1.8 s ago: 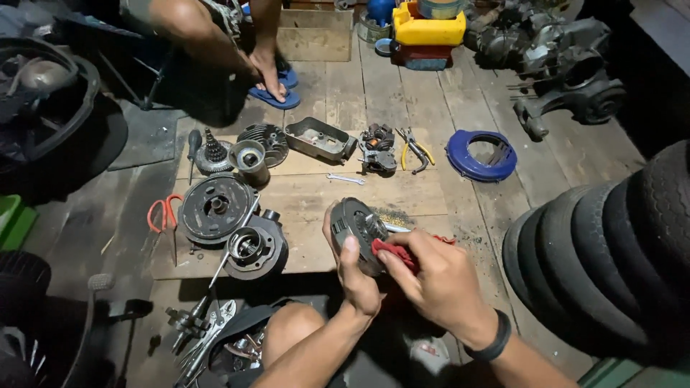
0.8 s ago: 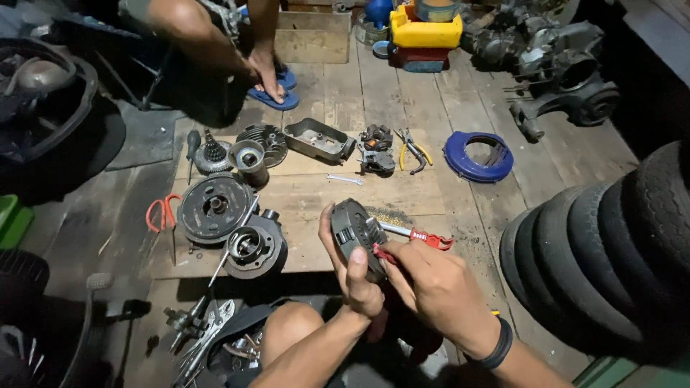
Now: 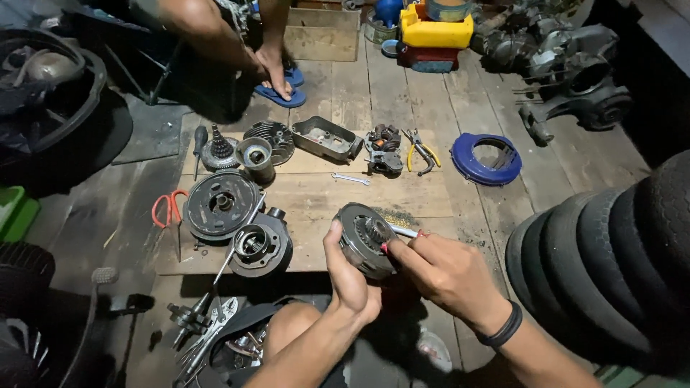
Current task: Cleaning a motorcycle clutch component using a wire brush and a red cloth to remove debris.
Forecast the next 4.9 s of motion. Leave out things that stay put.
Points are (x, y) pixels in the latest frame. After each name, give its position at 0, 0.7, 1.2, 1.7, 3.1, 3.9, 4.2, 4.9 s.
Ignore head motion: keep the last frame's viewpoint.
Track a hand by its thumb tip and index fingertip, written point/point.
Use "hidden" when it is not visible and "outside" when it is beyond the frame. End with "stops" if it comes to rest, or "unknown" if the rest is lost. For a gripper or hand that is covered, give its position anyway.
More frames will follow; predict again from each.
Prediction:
round metal clutch assembly: (365, 238) (376, 238) (383, 252) (395, 269) (380, 249) (368, 242) (368, 242) (365, 232)
red cloth: (385, 247) (399, 246) (417, 247) (423, 240) (419, 250) (395, 260) (390, 257) (434, 252)
left hand: (333, 226)/(376, 225) (337, 217)/(384, 214) (345, 228)/(395, 225) (392, 253)/(414, 228) (401, 281)/(357, 215) (372, 264)/(347, 208) (355, 243)/(349, 205) (321, 215)/(362, 205)
right hand: (407, 248)/(395, 247) (406, 254)/(404, 240) (420, 254)/(423, 249) (437, 252)/(434, 261) (403, 251)/(419, 244) (389, 269)/(402, 256) (397, 259)/(408, 263) (447, 217)/(456, 205)

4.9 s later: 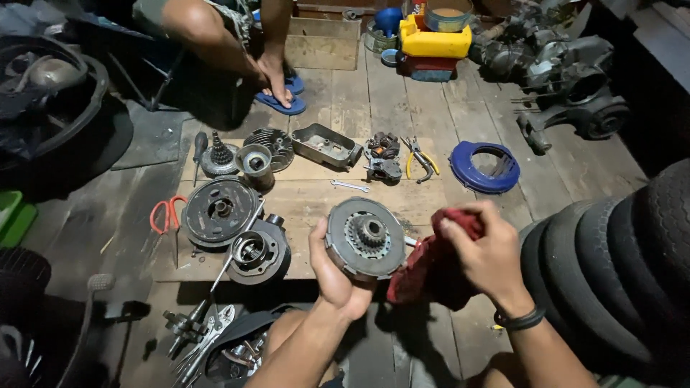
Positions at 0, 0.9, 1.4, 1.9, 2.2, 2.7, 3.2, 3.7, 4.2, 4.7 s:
round metal clutch assembly: (364, 238) (362, 237) (357, 235) (365, 239) (379, 249) (387, 258) (377, 248) (376, 253) (384, 271) (385, 296)
red cloth: (433, 259) (499, 223) (510, 228) (502, 227) (466, 251) (456, 254) (491, 245) (466, 269) (461, 281) (476, 296)
left hand: (321, 221)/(362, 212) (318, 221)/(354, 210) (314, 221)/(353, 209) (327, 222)/(357, 212) (353, 228)/(373, 219) (361, 228)/(397, 223) (334, 225)/(379, 217) (349, 221)/(384, 226) (367, 233)/(407, 243) (378, 252)/(414, 261)
right hand: (447, 224)/(455, 212) (567, 186)/(529, 152) (551, 211)/(517, 186) (514, 204)/(489, 192) (458, 234)/(441, 223) (442, 224)/(431, 220) (465, 213)/(456, 215) (449, 247)/(446, 251) (423, 291)/(422, 278) (431, 315)/(427, 305)

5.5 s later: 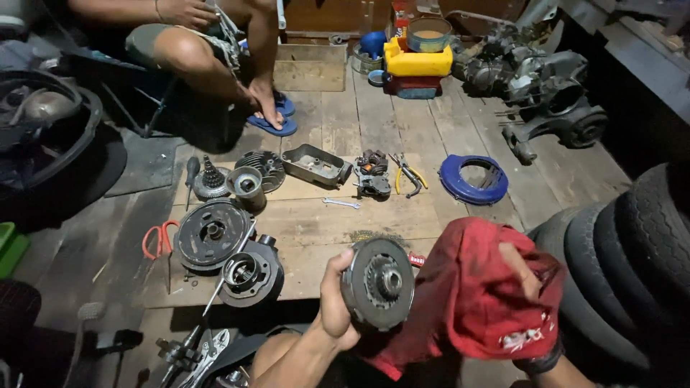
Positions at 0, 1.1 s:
round metal clutch assembly: (379, 283) (360, 266)
left hand: (346, 251)/(388, 250) (325, 243)/(358, 236)
right hand: (445, 323)/(447, 313) (447, 282)/(466, 268)

